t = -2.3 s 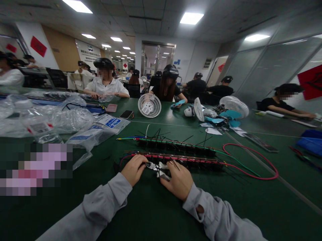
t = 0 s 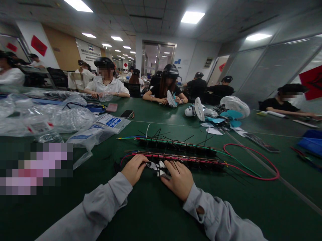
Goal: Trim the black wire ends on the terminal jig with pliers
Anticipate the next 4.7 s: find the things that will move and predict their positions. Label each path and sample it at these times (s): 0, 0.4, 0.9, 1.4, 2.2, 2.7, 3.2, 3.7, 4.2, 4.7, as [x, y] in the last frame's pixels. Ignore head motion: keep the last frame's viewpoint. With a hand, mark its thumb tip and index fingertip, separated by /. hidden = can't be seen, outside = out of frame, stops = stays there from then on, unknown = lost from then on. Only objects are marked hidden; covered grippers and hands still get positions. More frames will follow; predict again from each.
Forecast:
right hand: [163, 175]/[164, 162] [162, 175]/[164, 162] [162, 175]/[163, 162] [163, 175]/[166, 169] [162, 175]/[166, 168] [163, 174]/[166, 167] [162, 174]/[166, 167] [162, 174]/[165, 165] [162, 175]/[163, 163] [162, 175]/[163, 163]

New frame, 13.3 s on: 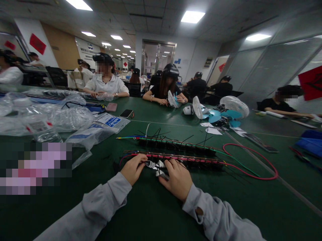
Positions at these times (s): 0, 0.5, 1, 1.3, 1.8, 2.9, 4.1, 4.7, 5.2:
right hand: [161, 175]/[163, 163] [162, 175]/[164, 164] [161, 175]/[164, 163] [161, 175]/[163, 162] [161, 175]/[163, 162] [162, 175]/[165, 170] [161, 175]/[166, 172] [162, 174]/[166, 169] [162, 174]/[167, 172]

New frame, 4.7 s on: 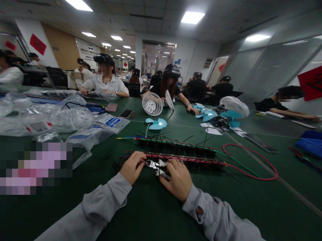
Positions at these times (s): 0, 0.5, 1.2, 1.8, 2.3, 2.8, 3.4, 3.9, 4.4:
right hand: [162, 175]/[166, 170] [163, 174]/[167, 172] [162, 174]/[163, 168] [162, 175]/[163, 167] [162, 175]/[164, 169] [163, 175]/[164, 169] [163, 175]/[164, 164] stops

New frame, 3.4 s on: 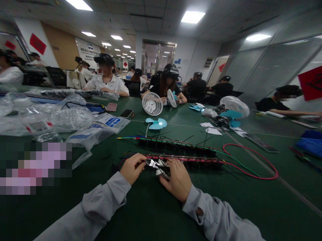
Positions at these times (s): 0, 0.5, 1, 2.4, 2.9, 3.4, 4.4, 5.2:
right hand: [163, 174]/[164, 164] [161, 175]/[163, 161] [163, 176]/[163, 163] [164, 175]/[166, 170] [164, 176]/[165, 169] [163, 175]/[167, 173] [164, 176]/[165, 166] [163, 175]/[164, 168]

